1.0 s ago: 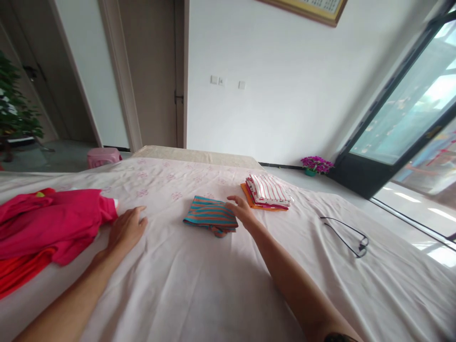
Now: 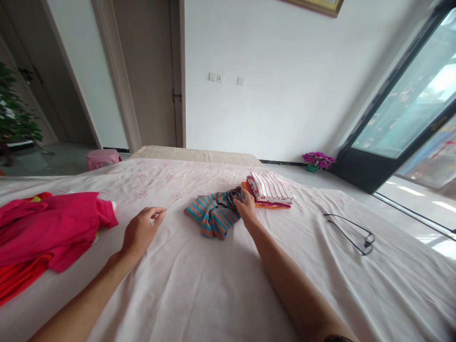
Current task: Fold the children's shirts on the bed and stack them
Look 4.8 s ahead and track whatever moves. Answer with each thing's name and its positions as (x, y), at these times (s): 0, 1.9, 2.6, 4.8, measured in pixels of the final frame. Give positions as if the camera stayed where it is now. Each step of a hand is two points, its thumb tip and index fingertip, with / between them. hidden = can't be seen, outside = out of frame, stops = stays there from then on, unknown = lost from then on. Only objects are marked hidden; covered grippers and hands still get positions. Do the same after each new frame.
teal and orange striped shirt: (214, 212) hidden (63, 234) (63, 234)
white shirt with red stripes: (271, 186) (253, 182) (223, 209) hidden
white shirt with red and black print: hidden (284, 192) (284, 192) (270, 186)
right hand: (235, 198)/(233, 193) (265, 178)/(260, 184) (233, 209)/(229, 208) (264, 183)/(260, 187)

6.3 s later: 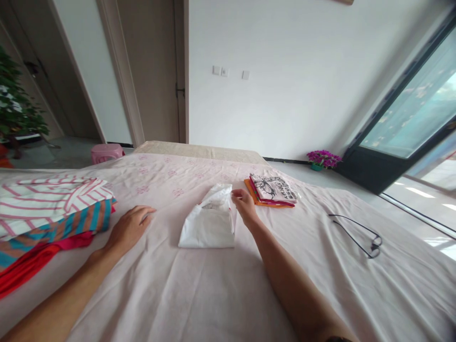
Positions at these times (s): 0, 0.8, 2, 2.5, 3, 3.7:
white shirt with red and black print: (210, 220) (210, 228) hidden hidden (68, 190) (68, 190)
pale pink shirt with black print: (273, 187) (273, 187) (277, 187) (277, 187) (253, 199) (209, 222)
left hand: (151, 216)/(156, 212) (194, 260)/(196, 267) unknown
right hand: (232, 198)/(232, 194) (217, 214)/(219, 215) (261, 193)/(264, 185) (270, 188)/(267, 191) unknown

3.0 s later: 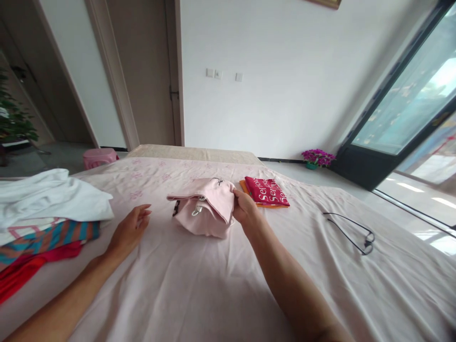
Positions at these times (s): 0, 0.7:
pale pink shirt with black print: (247, 200) (203, 225)
left hand: (149, 216)/(150, 206) (182, 222)/(183, 221)

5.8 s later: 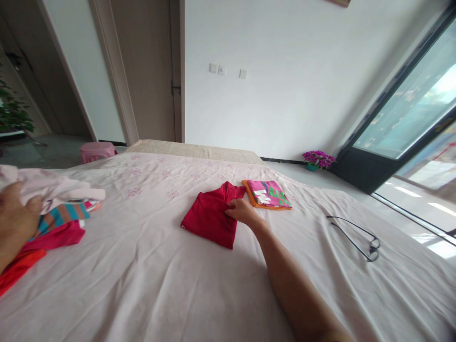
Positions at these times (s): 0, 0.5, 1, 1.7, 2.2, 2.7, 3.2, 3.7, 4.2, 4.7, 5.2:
dark red shirt with white lettering: hidden (209, 229) (213, 229) hidden hidden (46, 193) stops
magenta shirt with green and white print: (269, 194) (269, 194) (269, 194) (269, 194) (272, 192) (244, 203) (204, 218) (213, 212) stops

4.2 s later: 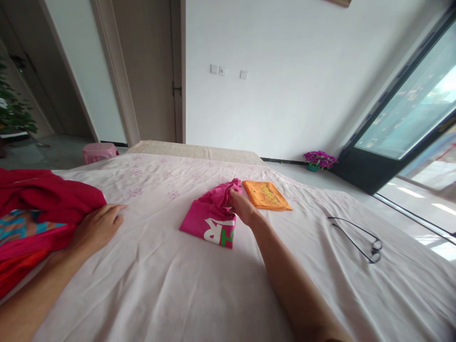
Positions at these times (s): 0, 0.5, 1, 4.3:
magenta shirt with green and white print: (212, 216) (213, 216) (211, 214) (32, 188)
orange shirt: (267, 196) (267, 196) (267, 196) (214, 204)
left hand: (121, 214)/(124, 206) (121, 214)/(124, 206) (121, 214)/(125, 206) (90, 207)/(90, 200)
right hand: (231, 188)/(226, 192) (214, 216)/(213, 215) (218, 214)/(221, 212) (233, 205)/(232, 201)

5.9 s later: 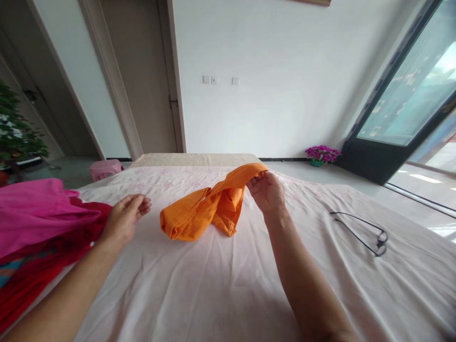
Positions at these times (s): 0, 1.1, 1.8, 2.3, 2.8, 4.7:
orange shirt: (210, 204) (204, 211) (106, 213) (8, 215) stops
left hand: (145, 197)/(144, 199) (174, 153)/(178, 154) unknown
right hand: (262, 171)/(263, 173) (260, 170)/(258, 170) (240, 202)/(234, 199) (235, 210)/(238, 201) (262, 216)/(265, 207) (259, 220)/(261, 209)

